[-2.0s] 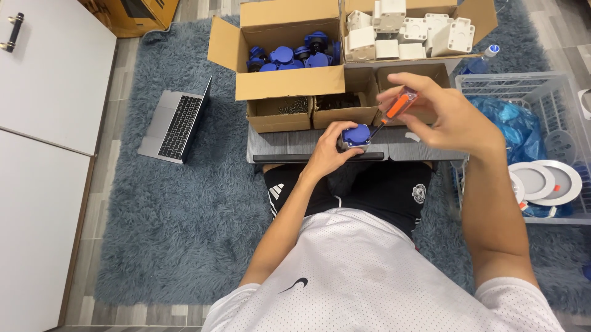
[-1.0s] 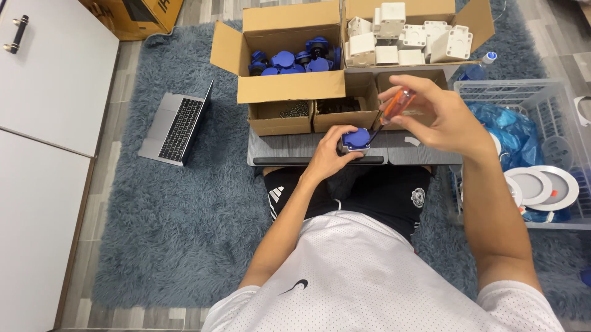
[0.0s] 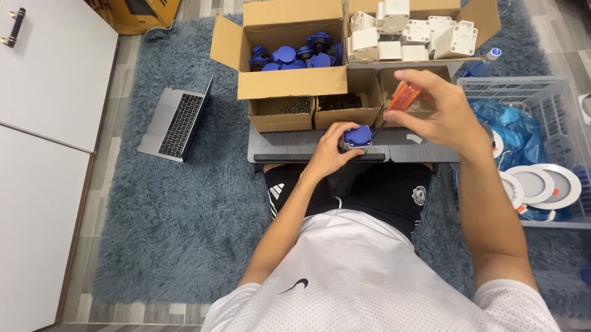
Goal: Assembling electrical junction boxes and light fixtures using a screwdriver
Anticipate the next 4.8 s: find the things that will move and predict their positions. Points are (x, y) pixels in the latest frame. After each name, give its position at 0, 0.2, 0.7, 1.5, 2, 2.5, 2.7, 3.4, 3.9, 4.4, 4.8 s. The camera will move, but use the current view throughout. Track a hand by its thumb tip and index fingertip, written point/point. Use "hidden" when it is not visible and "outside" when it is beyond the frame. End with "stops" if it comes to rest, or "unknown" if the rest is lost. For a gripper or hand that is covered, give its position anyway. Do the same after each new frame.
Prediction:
orange-handled screwdriver: (394, 107) (397, 110) (396, 111) (396, 107) (393, 109) (397, 109) (420, 106) (388, 181) (402, 170) stops
white junction box with blue socket lid: (357, 137) (357, 138) (357, 138) (358, 138) (358, 138) (357, 138) (357, 138) (362, 154) (378, 151) (367, 159) (367, 164)
left hand: (363, 152)/(359, 128) (363, 152)/(359, 128) (363, 152)/(359, 128) (363, 152)/(359, 128) (362, 152)/(359, 128) (363, 153)/(359, 128) (363, 153)/(358, 129) (367, 173)/(359, 136) (368, 178)/(353, 131) (365, 181)/(353, 135) (359, 181)/(358, 144)
right hand: (389, 117)/(397, 76) (386, 109)/(403, 76) (405, 114)/(396, 80) (373, 102)/(398, 77) (391, 116)/(393, 78) (385, 99)/(401, 75) (413, 88)/(440, 63) (377, 152)/(366, 136) (377, 172)/(385, 131) (390, 177)/(388, 125) (386, 171)/(371, 141)

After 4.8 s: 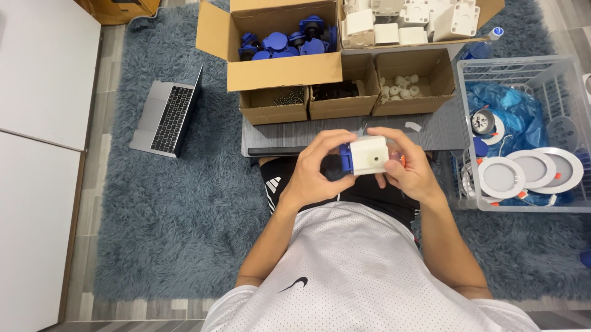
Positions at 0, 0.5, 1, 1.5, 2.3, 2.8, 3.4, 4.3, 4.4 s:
orange-handled screwdriver: (398, 160) (391, 170) (397, 167) (395, 169) (399, 169) (400, 167) (402, 162) stops
left hand: (356, 173)/(354, 136) (356, 168)/(349, 126) (361, 184)/(349, 124) (355, 172)/(353, 137) (364, 176)/(358, 134) (362, 174)/(358, 132) (364, 183)/(354, 124) (362, 173)/(357, 128) (362, 171)/(356, 126)
right hand: (384, 163)/(368, 131) (372, 179)/(379, 122) (369, 174)/(374, 134) (373, 182)/(378, 124) (371, 177)/(376, 133) (366, 177)/(372, 137) (378, 164)/(380, 125) (384, 159)/(380, 133) (380, 165)/(380, 135)

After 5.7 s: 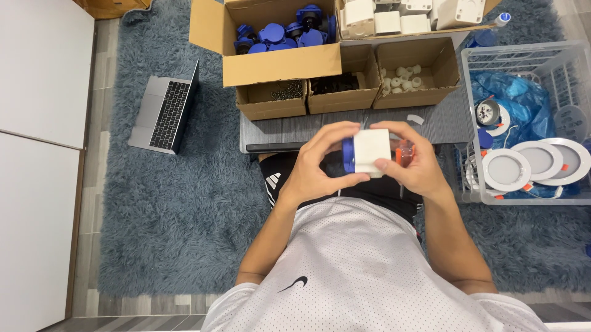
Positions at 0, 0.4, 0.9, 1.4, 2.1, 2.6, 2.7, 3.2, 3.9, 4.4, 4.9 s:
orange-handled screwdriver: (404, 157) (399, 161) (403, 157) (409, 139) (416, 120) stops
white junction box with blue socket lid: (368, 152) (362, 153) (364, 155) (353, 149) (352, 140) (371, 151) (384, 151) (564, 104) (516, 129) (499, 137) (503, 134)
left hand: (367, 180)/(359, 130) (363, 167)/(358, 132) (359, 172)/(350, 124) (350, 173)/(349, 131) (351, 162)/(345, 125) (343, 164)/(377, 146) (353, 162)/(374, 134) (329, 140)/(345, 126) (329, 134)/(341, 123) (301, 111)/(312, 103) (272, 29)/(261, 10)
right hand: (376, 161)/(377, 126) (370, 170)/(368, 130) (371, 164)/(369, 132) (393, 132)/(397, 135) (376, 128)/(379, 117) (360, 171)/(367, 130) (372, 166)/(377, 127) (536, 117)/(567, 97) (495, 131)/(529, 125) (488, 139)/(511, 132) (521, 97)/(537, 85)

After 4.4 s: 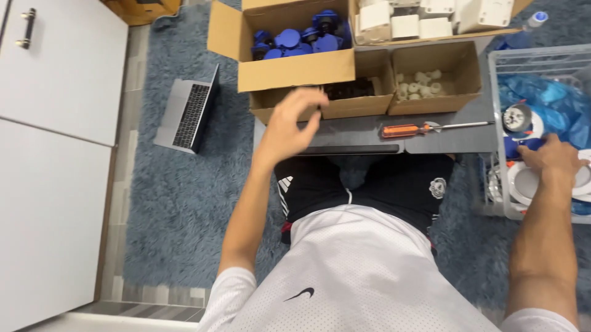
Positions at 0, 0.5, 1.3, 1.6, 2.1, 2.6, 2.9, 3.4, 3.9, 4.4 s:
blue lidded socket with black back: (288, 39) (289, 28) (289, 16) (313, 78) (358, 125) stops
thin black gasket: hidden hidden hidden hidden hidden hidden hidden (379, 79) (406, 76) (368, 124)
left hand: (315, 113)/(327, 106) (292, 26)/(282, 7) (302, 25)/(288, 1) (333, 85)/(329, 67) (361, 132)/(374, 117) (361, 138)/(368, 124) (358, 139)/(365, 123) (358, 134)/(359, 120) (350, 123)/(349, 113) (355, 132)/(354, 113)
right hand: (517, 146)/(544, 139) (558, 104)/(578, 91) (520, 24)/(517, 17) (417, 71)/(413, 66) (358, 77)/(378, 86) (372, 81)/(378, 71) (372, 74)/(370, 75) (380, 72)/(382, 67) (413, 62)/(421, 58) (381, 118)/(389, 105)

